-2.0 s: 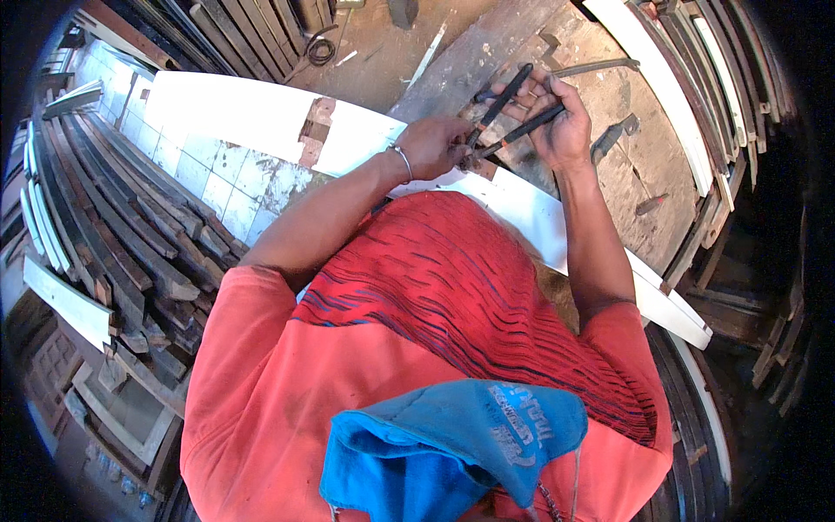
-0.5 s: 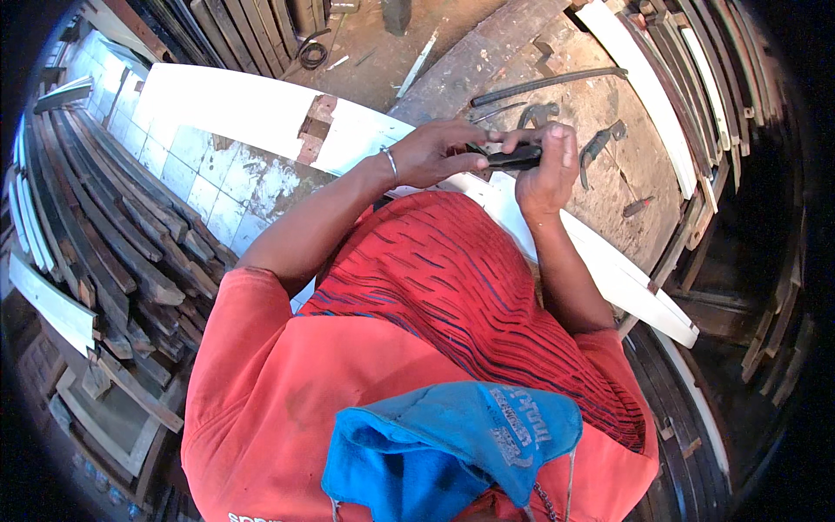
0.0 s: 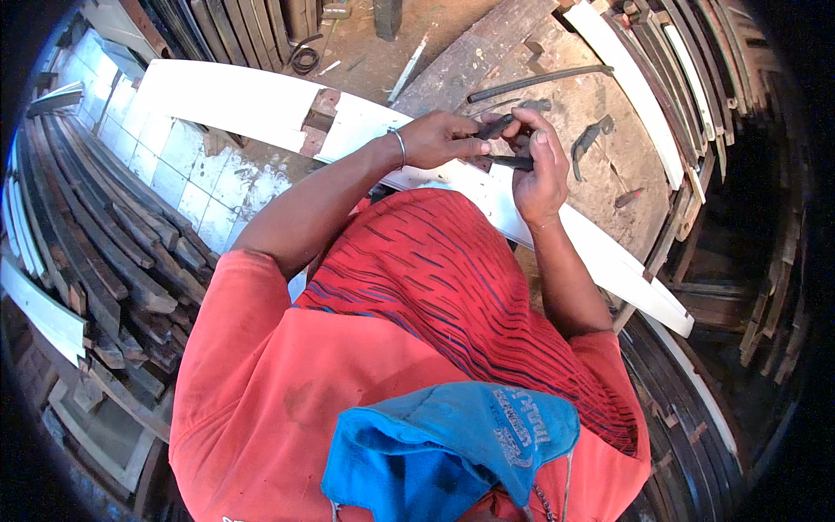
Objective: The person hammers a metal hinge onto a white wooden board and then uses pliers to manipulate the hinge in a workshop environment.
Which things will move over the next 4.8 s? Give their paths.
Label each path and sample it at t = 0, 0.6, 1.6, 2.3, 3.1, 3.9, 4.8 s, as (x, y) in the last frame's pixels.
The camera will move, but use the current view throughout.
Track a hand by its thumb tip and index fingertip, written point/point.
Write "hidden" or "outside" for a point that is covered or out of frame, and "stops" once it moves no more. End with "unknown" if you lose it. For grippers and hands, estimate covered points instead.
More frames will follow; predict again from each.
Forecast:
black-handled pliers: (496, 145) (492, 154) (498, 140) (488, 149) (509, 156) (496, 133) (497, 139)
left hand: (486, 151)/(469, 154) (481, 160)/(474, 153) (477, 146)/(475, 136) (467, 154)/(470, 142) (509, 164)/(498, 150) (484, 151)/(478, 130) (485, 145)/(483, 144)
right hand: (541, 132)/(510, 112) (532, 144)/(497, 132) (527, 120)/(502, 111) (526, 135)/(480, 133) (546, 131)/(531, 129) (544, 83)/(510, 87) (551, 125)/(515, 109)

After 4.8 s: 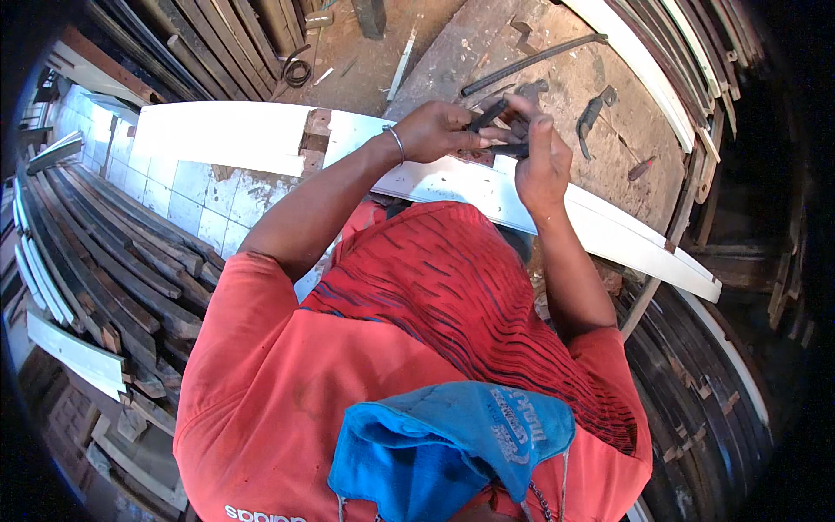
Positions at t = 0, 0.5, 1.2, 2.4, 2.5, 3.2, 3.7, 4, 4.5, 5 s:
black-handled pliers: (493, 134) (495, 145) (505, 132) (503, 126) (505, 125) (487, 141) (504, 121) (518, 116) (547, 156) (543, 151)
left hand: (483, 141)/(482, 139) (485, 153)/(468, 155) (499, 148)/(497, 129) (486, 133)/(492, 117) (488, 127)/(492, 117) (470, 148)/(476, 142) (440, 132)/(448, 125) (444, 135)/(453, 130) (467, 159)/(465, 153) (474, 161)/(450, 140)
right hand: (544, 116)/(506, 102) (530, 128)/(499, 121) (550, 101)/(503, 94) (543, 90)/(531, 75) (549, 100)/(533, 80) (507, 125)/(482, 120) (515, 67)/(497, 129) (592, 76)/(549, 80) (626, 148)/(591, 134) (613, 155)/(580, 127)

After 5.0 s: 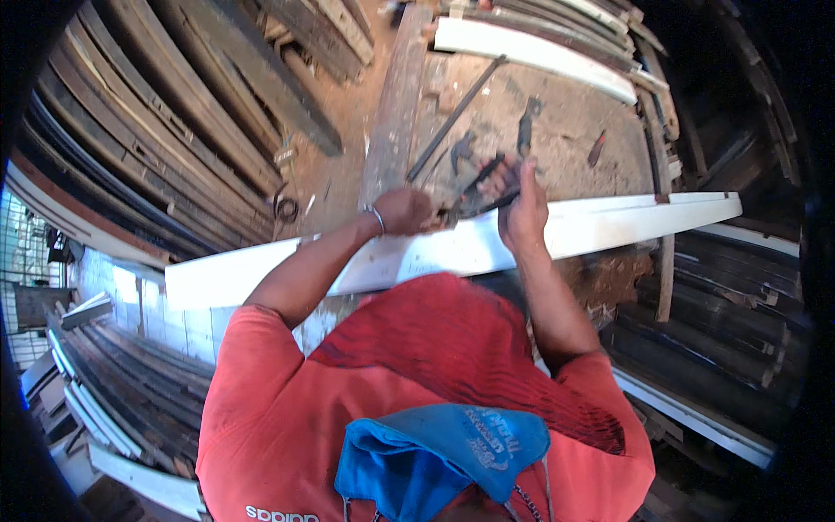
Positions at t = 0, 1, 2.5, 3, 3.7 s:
black-handled pliers: (479, 194) (440, 209) (417, 190) (432, 175) (438, 198)
left hand: (439, 230)/(416, 221) (424, 233)/(422, 223) (437, 221)/(433, 209) (438, 197)/(435, 179) (424, 212)/(431, 199)
right hand: (535, 162)/(500, 155) (438, 168)/(424, 217) (402, 159)/(396, 192) (432, 116)/(416, 127) (446, 162)/(426, 170)

